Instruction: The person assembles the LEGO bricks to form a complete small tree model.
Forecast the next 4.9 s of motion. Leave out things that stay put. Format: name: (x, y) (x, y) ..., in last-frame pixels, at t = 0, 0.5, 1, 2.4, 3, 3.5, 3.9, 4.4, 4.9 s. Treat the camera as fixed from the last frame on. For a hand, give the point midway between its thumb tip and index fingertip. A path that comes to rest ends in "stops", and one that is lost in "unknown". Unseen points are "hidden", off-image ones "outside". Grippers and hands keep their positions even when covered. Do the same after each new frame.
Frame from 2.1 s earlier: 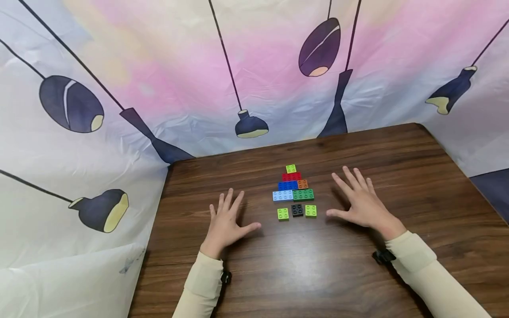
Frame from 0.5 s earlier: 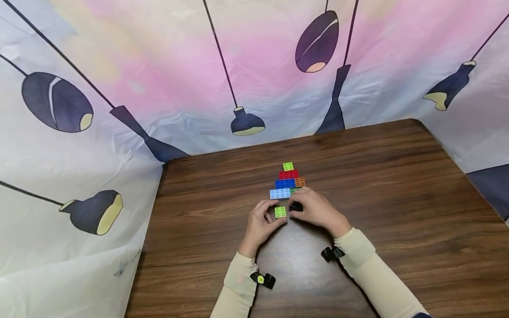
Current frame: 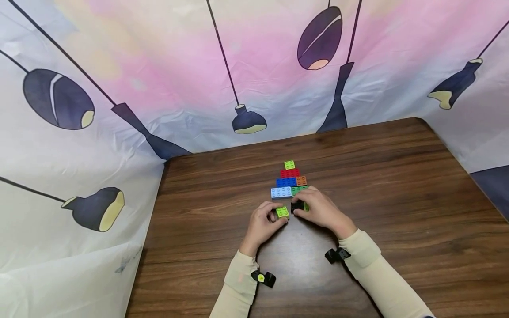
black square brick: (297, 206) (294, 202) (290, 203) (288, 206) (288, 206) (284, 205) stops

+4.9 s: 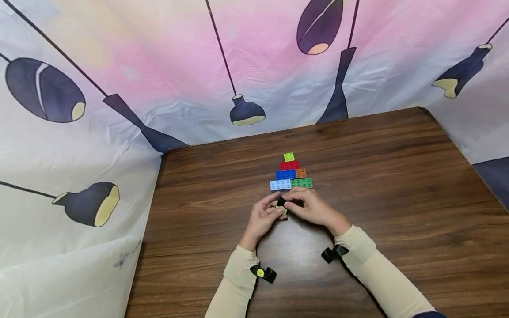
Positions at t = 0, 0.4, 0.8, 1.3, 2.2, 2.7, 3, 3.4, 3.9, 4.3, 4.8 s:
lime green square brick: (306, 199) (306, 199) (306, 199) (306, 199) (309, 197) (307, 199) (306, 197) (306, 195) (300, 194) (293, 193) (288, 196)
right hand: (277, 202) (278, 202) (278, 203) (281, 197) (295, 202) (295, 204) (295, 201) (294, 197) (290, 194) (285, 192) (282, 196)

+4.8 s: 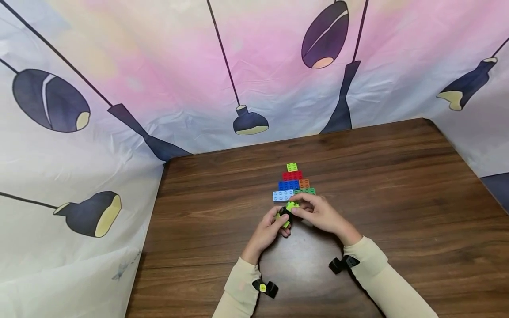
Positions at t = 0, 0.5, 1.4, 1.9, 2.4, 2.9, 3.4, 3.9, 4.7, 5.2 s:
lime green square brick: (285, 223) (280, 222) (276, 220) stops

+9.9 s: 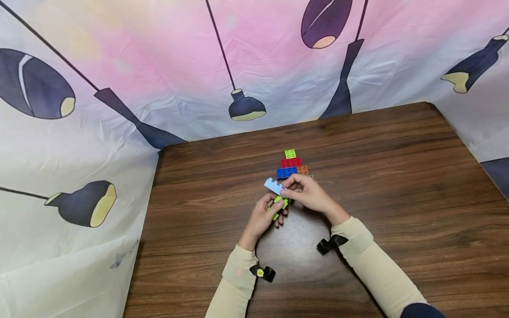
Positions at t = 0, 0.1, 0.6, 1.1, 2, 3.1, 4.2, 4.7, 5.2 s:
right hand: (277, 191) (277, 192) (277, 193) (277, 194) (277, 195) (276, 193) (274, 194) (273, 194) (293, 180)

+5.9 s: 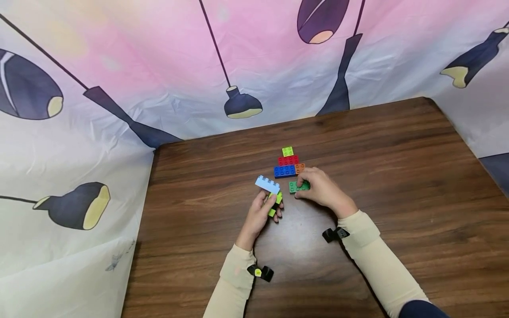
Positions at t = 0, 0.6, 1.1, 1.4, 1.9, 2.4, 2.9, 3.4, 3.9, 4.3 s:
black square brick: (275, 207) (268, 202) stops
dark green long brick: (299, 186) (295, 188) (291, 189) (289, 190) (288, 191) stops
right hand: (291, 193) (283, 190) (280, 189) (279, 191) (277, 190) (278, 192) (278, 193) stops

